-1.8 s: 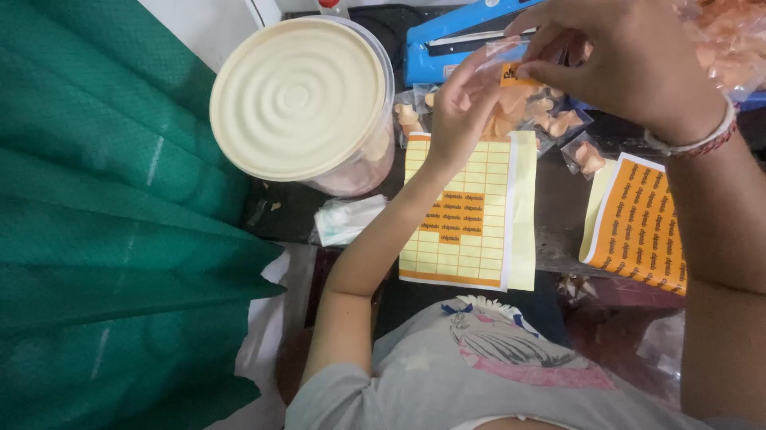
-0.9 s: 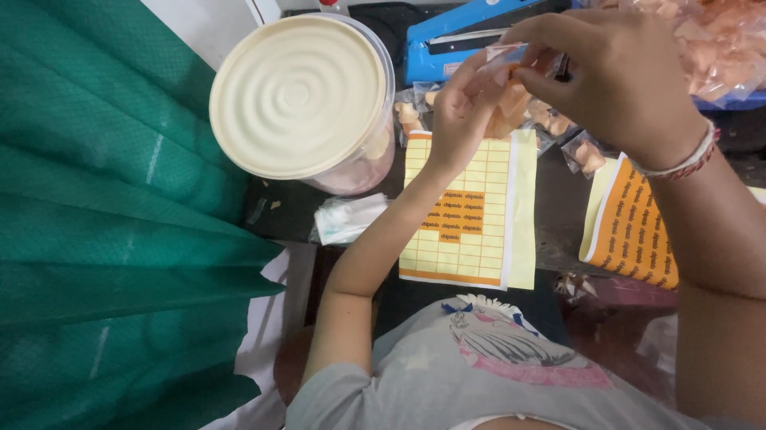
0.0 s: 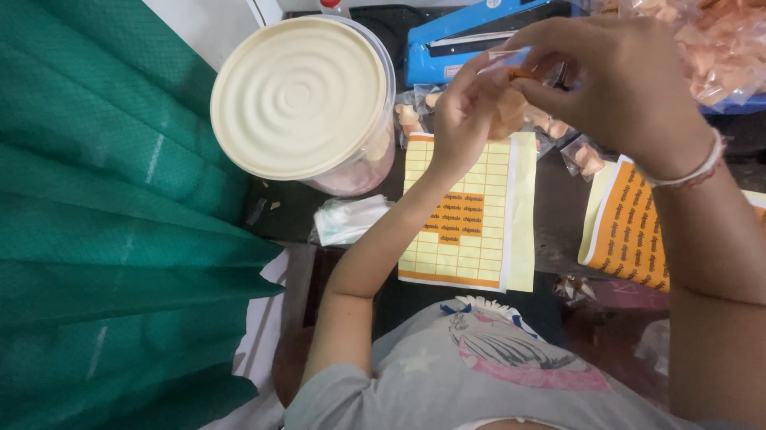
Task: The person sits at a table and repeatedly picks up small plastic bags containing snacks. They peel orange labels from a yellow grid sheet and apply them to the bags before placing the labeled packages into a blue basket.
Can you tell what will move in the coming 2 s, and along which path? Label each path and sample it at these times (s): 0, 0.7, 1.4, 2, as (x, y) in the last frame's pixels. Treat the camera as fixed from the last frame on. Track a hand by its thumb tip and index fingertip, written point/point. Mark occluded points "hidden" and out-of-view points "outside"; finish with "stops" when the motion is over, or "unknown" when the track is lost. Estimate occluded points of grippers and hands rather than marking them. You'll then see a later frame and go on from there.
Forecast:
small clear snack bag: (507, 105) (508, 81) (516, 85) (513, 91)
left hand: (498, 86)/(496, 57) (488, 68)/(496, 38) (500, 72)/(513, 45) (488, 74)/(502, 49)
right hand: (511, 74)/(514, 50) (567, 40)/(598, 0) (537, 52)/(517, 52) (546, 59)/(523, 52)

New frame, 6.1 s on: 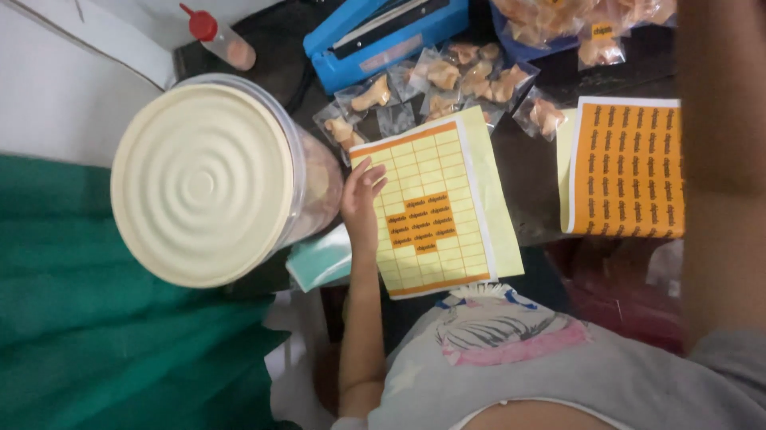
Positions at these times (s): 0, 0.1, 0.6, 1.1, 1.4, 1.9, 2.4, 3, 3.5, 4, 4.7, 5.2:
orange chipstela label: (415, 204) (415, 204) (415, 204) (424, 204) (423, 195) (432, 196) (433, 203) (428, 205) (432, 197) (446, 186) (527, 141) (600, 152)
yellow grid label sheet: (423, 208) (423, 208) (423, 208) (426, 208) (425, 197) (432, 201) (428, 207) (414, 210) (411, 212) (420, 220) (417, 212) (424, 234)
left hand: (368, 178)/(368, 159) (371, 183)/(369, 165) (367, 210)/(338, 191) (394, 228)/(361, 198) (391, 236)/(383, 196) (397, 228)/(392, 195) (409, 229)/(392, 194) (418, 229)/(395, 203) (417, 227)/(397, 205) (394, 232)/(376, 198) (399, 216)/(376, 194) (502, 161)/(492, 162)

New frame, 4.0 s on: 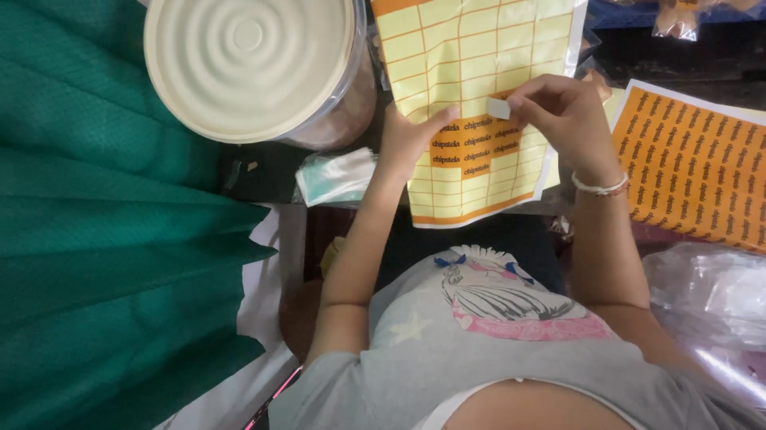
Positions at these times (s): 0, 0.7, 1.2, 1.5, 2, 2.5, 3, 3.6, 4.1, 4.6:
small clear snack bag: (596, 82) (596, 82) (596, 82) (592, 91) (566, 35) outside outside outside outside outside
orange chipstela label: (499, 109) (593, 82) (658, 114) (687, 117) (682, 88) (676, 50) outside (561, 30) (534, 41) (527, 35)
yellow grid label sheet: (478, 118) (459, 131) (462, 154) stops
left hand: (459, 109)/(442, 80) (444, 127)/(425, 102) (561, 98)/(549, 99) (579, 78)/(571, 81) (568, 33)/(549, 19) (534, 0)/outside (513, 7)/outside (513, 15)/outside (519, 21)/outside (520, 21)/outside
right hand: (509, 102)/(507, 100) (612, 76)/(618, 89) (675, 102)/(687, 110) (705, 108)/(705, 110) (571, 72)/(596, 42) (570, 1)/outside (671, 8)/outside (574, 20)/outside (542, 34)/outside (537, 29)/outside

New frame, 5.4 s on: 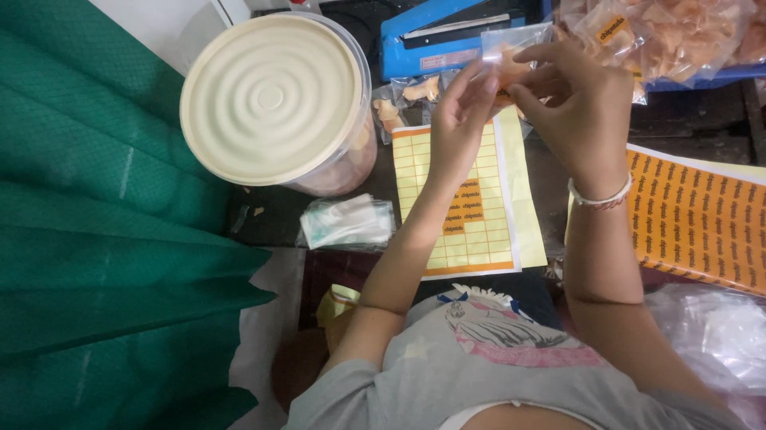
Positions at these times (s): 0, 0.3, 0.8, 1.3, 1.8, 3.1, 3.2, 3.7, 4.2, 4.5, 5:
small clear snack bag: (513, 64) (511, 64) (504, 61) (492, 56) (509, 64) (510, 74) (507, 69) (511, 72) (517, 74) (520, 75) (518, 140)
orange chipstela label: (504, 98) (502, 96) (505, 92) (495, 85) (511, 95) (505, 102) (502, 98) (509, 100) (511, 103) (515, 102) (512, 154)
left hand: (495, 89)/(494, 60) (499, 96)/(485, 59) (491, 90)/(479, 56) (477, 83)/(464, 46) (491, 98)/(477, 61) (487, 97)/(484, 61) (480, 98)/(482, 65) (505, 106)/(486, 59) (501, 105)/(494, 64) (497, 106)/(491, 67) (488, 159)/(498, 134)
right hand: (510, 82)/(520, 58) (509, 80)/(518, 62) (533, 99)/(530, 80) (551, 72)/(577, 51) (489, 85)/(509, 58) (529, 86)/(529, 124) (528, 85)/(529, 125) (555, 87)/(524, 100) (532, 98)/(517, 84) (540, 95)/(522, 107) (525, 151)/(521, 146)

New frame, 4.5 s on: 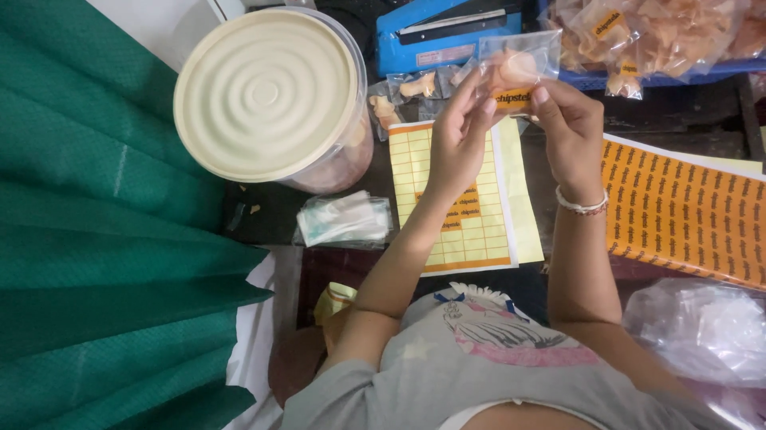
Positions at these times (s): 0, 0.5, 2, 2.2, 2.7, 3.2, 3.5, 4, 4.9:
small clear snack bag: (517, 72) (515, 137) hidden hidden hidden hidden hidden hidden hidden
orange chipstela label: (512, 99) (509, 151) hidden hidden hidden hidden hidden hidden hidden
bunch of labeled snack bags: hidden hidden hidden hidden hidden outside outside (703, 104) (709, 97)
left hand: (494, 103)/(488, 64) (486, 157)/(495, 131) (400, 173)/(415, 144) (399, 174)/(414, 147) (402, 176)/(419, 153) (401, 180)/(418, 158) (402, 181)/(419, 158) (410, 187)/(428, 160) (392, 186)/(408, 161)
right hand: (537, 92)/(519, 104) (522, 148)/(519, 144) (757, 40)/(755, 41) (744, 36)/(748, 28) (749, 85)/(764, 65) (713, 55)/outside (696, 85)/(733, 56) (565, 155)/(587, 108) (626, 169)/(637, 126)

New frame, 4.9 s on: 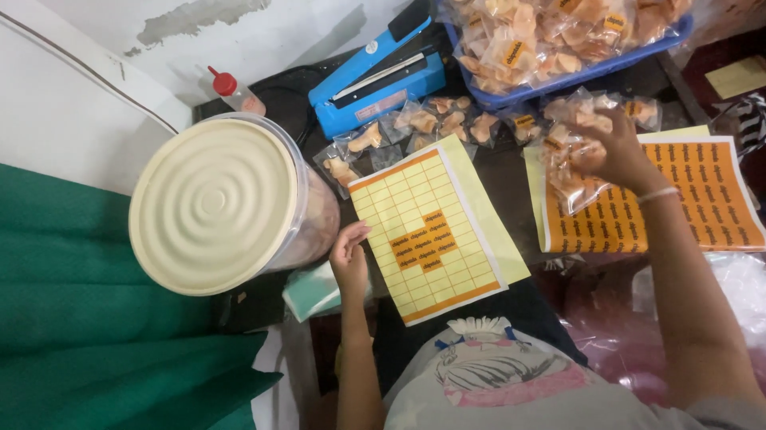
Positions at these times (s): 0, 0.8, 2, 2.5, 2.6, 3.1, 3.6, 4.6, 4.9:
yellow grid label sheet: (424, 235) (424, 235) (429, 231) (429, 171) (433, 166) (418, 168) (417, 187) (401, 201) (402, 202)
orange chipstela label: hidden hidden (408, 240) (404, 176) (407, 179) (406, 178) (422, 193) (421, 202) (425, 196)
bunch of labeled snack bags: (577, 149) (566, 132) (534, 217) stops
left hand: (357, 250)/(365, 224) (353, 254)/(360, 229) (376, 216)/(354, 192) (370, 209)/(368, 164) (392, 216)/(394, 181) (404, 207)/(393, 170) (417, 202)/(410, 182) (423, 210)/(414, 192) (416, 213)/(410, 199)
right hand: (573, 172)/(570, 131) (573, 161)/(571, 126) (485, 211)/(490, 184) (507, 142)/(510, 138) (511, 133)/(514, 118) (467, 150)/(479, 142) (424, 191)/(428, 183) (423, 189)/(421, 187) (425, 182)/(424, 183)

